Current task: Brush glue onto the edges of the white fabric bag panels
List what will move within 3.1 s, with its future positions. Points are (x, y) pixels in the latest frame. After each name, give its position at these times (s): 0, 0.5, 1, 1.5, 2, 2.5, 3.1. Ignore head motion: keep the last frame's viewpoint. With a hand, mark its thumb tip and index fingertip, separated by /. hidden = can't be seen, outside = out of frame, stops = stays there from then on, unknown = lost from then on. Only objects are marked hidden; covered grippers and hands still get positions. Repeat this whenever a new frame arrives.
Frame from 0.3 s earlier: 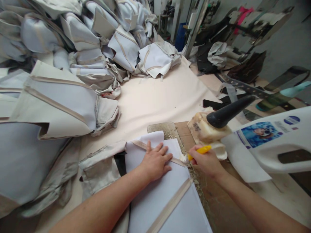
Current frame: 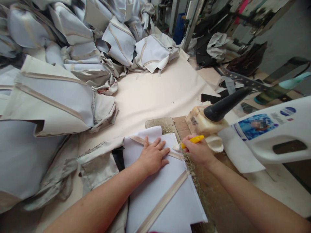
yellow glue brush: (190, 142) (196, 159) (205, 176) (207, 178) (202, 171) (186, 131) (208, 188)
left hand: (170, 162)/(171, 150) (171, 166)/(174, 163) (184, 204)/(183, 179) (183, 203)/(183, 180) (183, 203)/(183, 179) (183, 202)/(182, 178) (184, 202)/(183, 180)
right hand: (185, 141)/(186, 147) (190, 154)/(191, 161) (196, 172)/(201, 181) (199, 176)/(199, 183) (194, 168)/(193, 172) (181, 130)/(181, 135) (200, 182)/(202, 191)

